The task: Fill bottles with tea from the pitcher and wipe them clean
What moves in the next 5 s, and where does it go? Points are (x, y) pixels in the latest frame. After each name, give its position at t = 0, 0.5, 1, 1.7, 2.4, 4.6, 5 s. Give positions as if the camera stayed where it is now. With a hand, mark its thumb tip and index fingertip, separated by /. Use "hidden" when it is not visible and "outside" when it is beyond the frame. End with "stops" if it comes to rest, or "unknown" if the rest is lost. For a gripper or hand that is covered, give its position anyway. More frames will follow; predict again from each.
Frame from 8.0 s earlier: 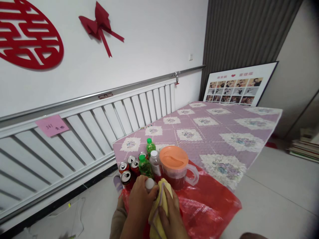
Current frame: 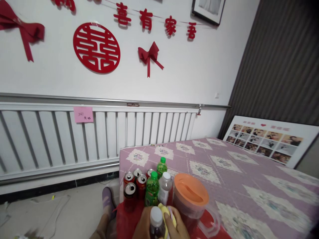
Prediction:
white-capped bottle with yellow fruit label: (157, 227) (156, 224) (156, 224) (156, 227) (156, 230) (155, 233) (157, 231)
yellow cloth: (168, 219) (168, 222) (168, 226) outside outside outside outside
left hand: (161, 238)/(158, 210) (158, 235)/(157, 209) (161, 233)/(157, 208) (153, 219)/(153, 203) (156, 227)/(155, 212) (153, 222)/(155, 209) (159, 227)/(159, 210)

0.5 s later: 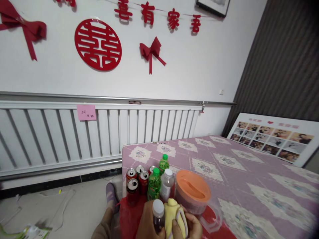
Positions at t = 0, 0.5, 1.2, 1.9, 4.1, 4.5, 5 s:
white-capped bottle with yellow fruit label: (159, 218) (158, 218) (158, 221) (158, 224) (157, 227) (159, 225) (159, 230)
yellow cloth: (170, 217) (170, 220) (167, 233) (169, 237) outside outside outside
left hand: (160, 229)/(159, 204) (163, 227)/(159, 203) (155, 213)/(155, 198) (159, 221)/(157, 207) (155, 216)/(157, 204) (161, 221)/(161, 205) (154, 218)/(157, 206)

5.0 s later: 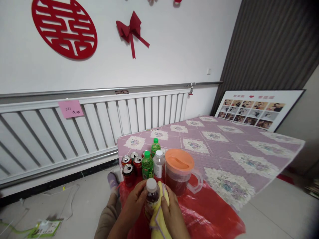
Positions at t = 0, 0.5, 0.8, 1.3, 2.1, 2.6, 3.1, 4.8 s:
white-capped bottle with yellow fruit label: (152, 198) (152, 195) (152, 194) (152, 193) (150, 191) (151, 190) (150, 193) (151, 193)
yellow cloth: (159, 212) (160, 211) (159, 210) (158, 213) (156, 212) (158, 207) (156, 214) (142, 227)
right hand: (163, 195)/(162, 183) (163, 193)/(162, 182) (163, 194)/(163, 182) (161, 195)/(161, 184) (160, 196)/(159, 184) (161, 195)/(163, 180) (160, 200)/(158, 187) (146, 228)/(137, 220)

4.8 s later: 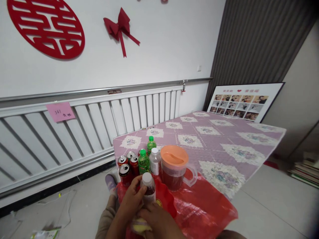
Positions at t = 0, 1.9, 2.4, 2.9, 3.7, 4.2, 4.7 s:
white-capped bottle with yellow fruit label: (149, 191) (149, 193) (148, 176) (148, 157) (199, 138) (204, 144) (199, 144)
yellow cloth: (141, 224) (183, 198) (183, 198) (183, 198) hidden hidden hidden
left hand: (146, 186)/(146, 176) (152, 192)/(141, 181) unknown
right hand: (145, 225)/(135, 218) (207, 189)/(203, 182) (197, 172)/(193, 169) (200, 168)/(196, 166) (203, 157)/(195, 154) (207, 155)/(198, 153) (207, 156)/(204, 156)

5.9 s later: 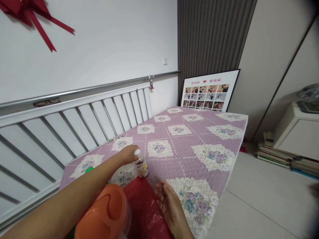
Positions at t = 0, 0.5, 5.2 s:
white-capped bottle with yellow fruit label: (141, 165) (141, 163) (117, 170)
left hand: (140, 156)/(139, 153) (140, 156)/(139, 152) (73, 195)/(78, 180)

